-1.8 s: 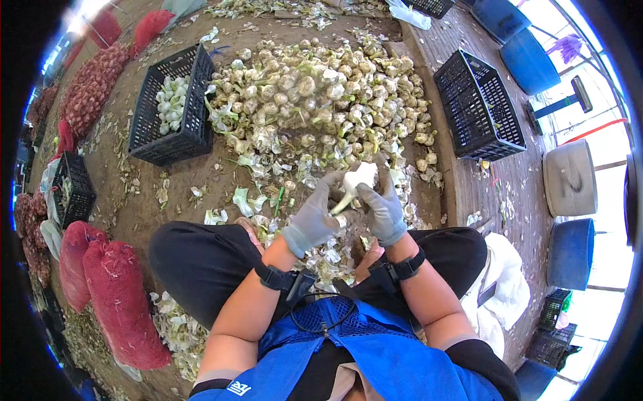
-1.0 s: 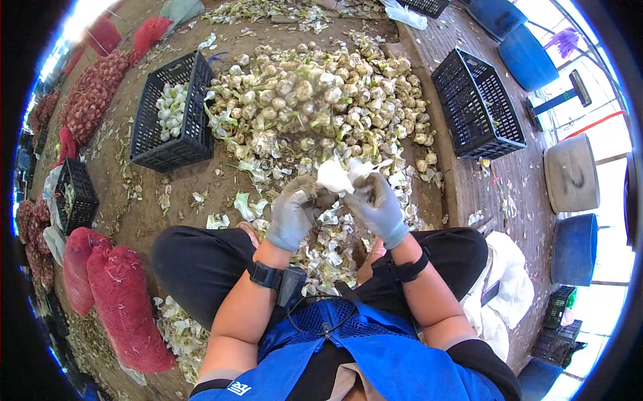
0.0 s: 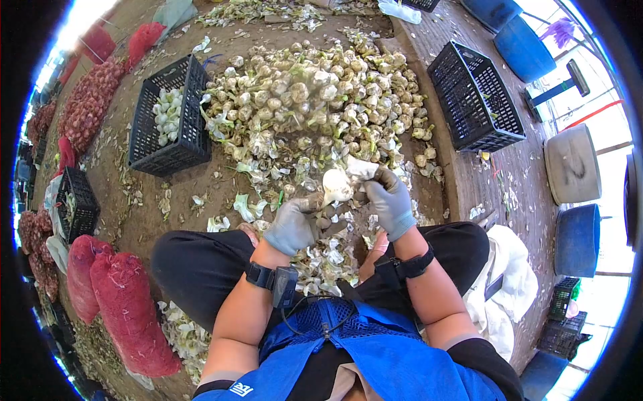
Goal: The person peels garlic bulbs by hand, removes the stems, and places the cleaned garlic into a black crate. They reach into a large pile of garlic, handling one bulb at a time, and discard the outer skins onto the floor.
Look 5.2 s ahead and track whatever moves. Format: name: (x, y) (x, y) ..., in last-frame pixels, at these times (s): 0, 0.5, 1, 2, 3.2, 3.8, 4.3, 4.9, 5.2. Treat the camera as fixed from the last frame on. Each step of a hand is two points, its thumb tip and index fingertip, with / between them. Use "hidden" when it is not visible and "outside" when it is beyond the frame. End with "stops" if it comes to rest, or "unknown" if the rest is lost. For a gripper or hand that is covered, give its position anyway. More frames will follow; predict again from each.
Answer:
large white garlic bulb with stem: (336, 184) (330, 179) (332, 183) (334, 190) (335, 195) (340, 194) (236, 124) hidden hidden
left hand: (316, 199)/(333, 192) (311, 195)/(329, 189) (312, 199)/(319, 194) (318, 200)/(336, 196) (318, 207)/(334, 205) (324, 207)/(334, 193) (233, 140)/(237, 132) (277, 150)/(278, 133) (331, 175)/(339, 157)
right hand: (365, 186)/(362, 176) (358, 190)/(365, 184) (344, 199)/(357, 188) (374, 175)/(365, 167) (359, 184)/(356, 189) (354, 189)/(352, 186) (343, 191)/(329, 198) (325, 202)/(322, 219) (330, 202)/(323, 211)

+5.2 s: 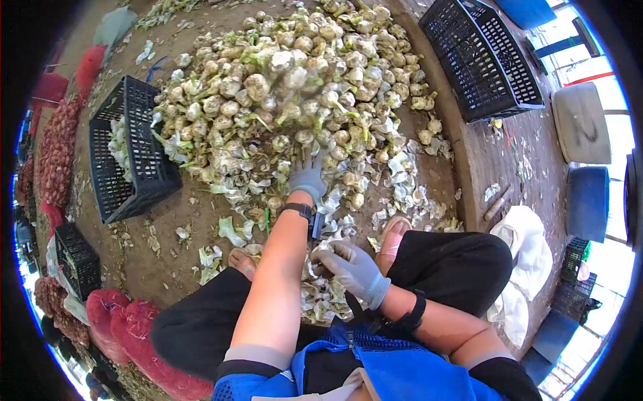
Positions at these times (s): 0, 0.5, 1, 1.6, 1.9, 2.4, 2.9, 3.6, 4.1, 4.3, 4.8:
large garlic bulb with green stem: hidden hidden hidden (351, 235) (339, 250) (333, 280) (338, 264) (342, 248) (322, 250) (320, 251) (317, 257)
left hand: (319, 182)/(325, 156) (313, 221)/(322, 216) (306, 160)/(306, 153) (334, 278)/(344, 207) (306, 266)/(299, 233) (300, 286)/(288, 243) (295, 297)/(319, 280) (325, 283)/(323, 253) (273, 270)/(287, 253) (277, 261)/(302, 252) (286, 269)/(304, 263)
right hand: (320, 253)/(314, 259) (327, 264)/(319, 263) (324, 267)/(328, 263) (358, 219)/(341, 204) (360, 259)/(336, 224) (318, 291)/(334, 267) (360, 250)/(328, 239) (357, 224)/(340, 216) (377, 231)/(363, 212) (407, 249)/(379, 241) (419, 281)/(409, 264)

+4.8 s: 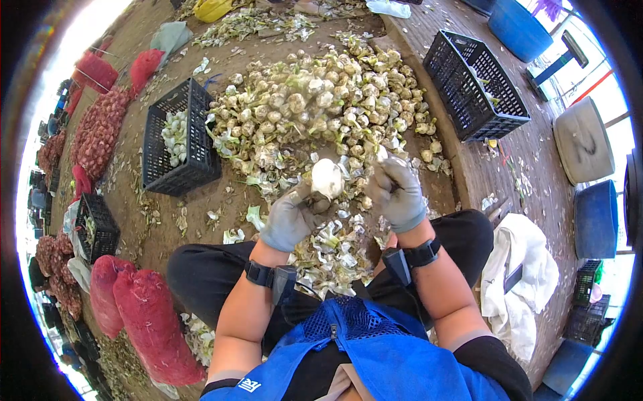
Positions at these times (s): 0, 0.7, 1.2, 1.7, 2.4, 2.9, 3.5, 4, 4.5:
small garlic bulb with long green stem: hidden hidden hidden hidden hidden hidden (339, 182) (339, 195) (341, 190)
left hand: (305, 183)/(317, 180) (303, 184)/(319, 188) (303, 187)/(320, 186) (316, 192)/(335, 194) (362, 243)/(365, 226) (353, 242)/(354, 226) (326, 189)/(325, 176) (323, 185)/(326, 171) (317, 196)/(321, 175)
right hand: (389, 177)/(381, 168) (371, 170)/(382, 158) (347, 206)/(351, 180) (356, 179)/(350, 161) (419, 133)/(418, 127) (357, 189)/(362, 181) (342, 188)/(340, 171) (331, 211)/(348, 182) (334, 204)/(344, 174)

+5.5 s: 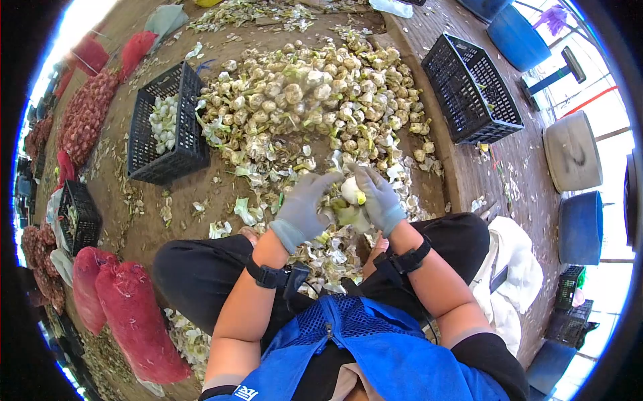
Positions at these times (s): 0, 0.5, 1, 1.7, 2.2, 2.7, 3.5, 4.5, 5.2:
small garlic bulb with long green stem: (353, 190) (343, 173) (346, 183) (428, 170) (393, 188) (363, 212) (353, 199) (361, 206) (354, 206)
small garlic bulb with short stem: hidden hidden hidden hidden (332, 175) (348, 178) (339, 186) (351, 183) (345, 179)
left hand: (328, 211)/(334, 176) (319, 182)/(324, 174) (318, 192)/(329, 174) (358, 201)/(363, 191) (334, 179)/(340, 175) (325, 185)/(341, 171) (329, 182)/(329, 164) (320, 188)/(326, 176) (325, 194)/(329, 180)
right hand: (357, 174)/(346, 170) (367, 169)/(363, 154) (344, 205)/(338, 159) (438, 148)/(431, 148) (391, 174)/(388, 163) (373, 166)/(339, 183) (328, 204)/(347, 171) (363, 174)/(343, 170) (357, 180)/(343, 175)

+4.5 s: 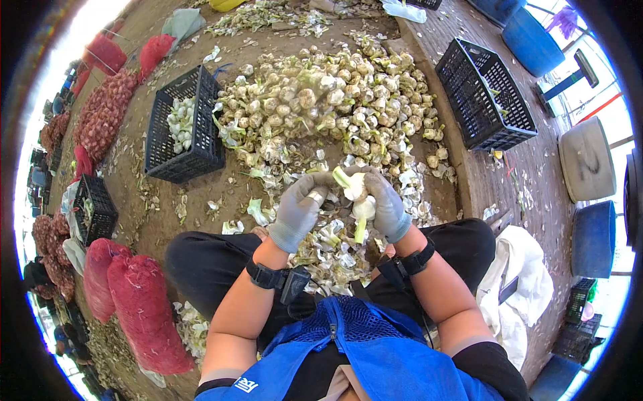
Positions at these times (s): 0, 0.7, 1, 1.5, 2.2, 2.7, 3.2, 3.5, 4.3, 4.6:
small garlic bulb with long green stem: (364, 209) (357, 209) (360, 237) (355, 214) (359, 208) (355, 217) (371, 199) (367, 207) (367, 192) (277, 117)
small garlic bulb with short stem: (355, 186) (348, 182) (338, 221) (345, 189) (347, 184) (341, 180) (340, 176) (331, 174) (354, 191) (264, 121)
left hand: (325, 190)/(331, 179) (328, 196)/(332, 183) (312, 184)/(318, 175) (338, 201)/(339, 191) (338, 210)/(329, 171) (330, 197)/(332, 187) (323, 185)/(323, 180) (307, 177)/(326, 175) (335, 196)/(342, 189) (250, 130)/(258, 123)
right hand: (366, 178)/(348, 174) (359, 184)/(348, 178) (346, 209)/(331, 223) (351, 181)/(340, 191) (355, 180)/(349, 187) (348, 194)/(349, 188) (373, 175)/(377, 176) (352, 186)/(360, 174) (373, 171)/(368, 169) (360, 186)/(353, 182)

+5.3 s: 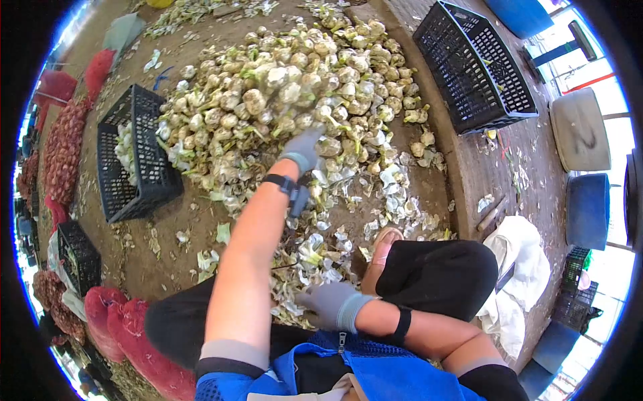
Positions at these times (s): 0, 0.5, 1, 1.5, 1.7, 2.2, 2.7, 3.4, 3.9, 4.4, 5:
small garlic bulb with thin stem: hidden hidden hidden (297, 211) (303, 242) (308, 278) (307, 274) (318, 293) (324, 254) (302, 248) (304, 252)
left hand: (313, 151)/(321, 128) (296, 165)/(297, 161) (311, 198)/(315, 186) (286, 209)/(283, 192) (287, 236)/(289, 211) (295, 286)/(279, 244) (283, 270)/(274, 246) (284, 275)/(281, 268) (327, 290)/(322, 270) (277, 264)/(275, 254) (279, 287)/(293, 273)
right hand: (307, 315)/(304, 303) (307, 317)/(302, 302) (319, 321)/(315, 313) (311, 256)/(331, 221) (301, 260)/(310, 221) (310, 285)/(320, 252) (309, 298)/(307, 257) (318, 275)/(286, 264) (323, 234)/(317, 222) (355, 235)/(341, 221) (318, 262)/(334, 249)

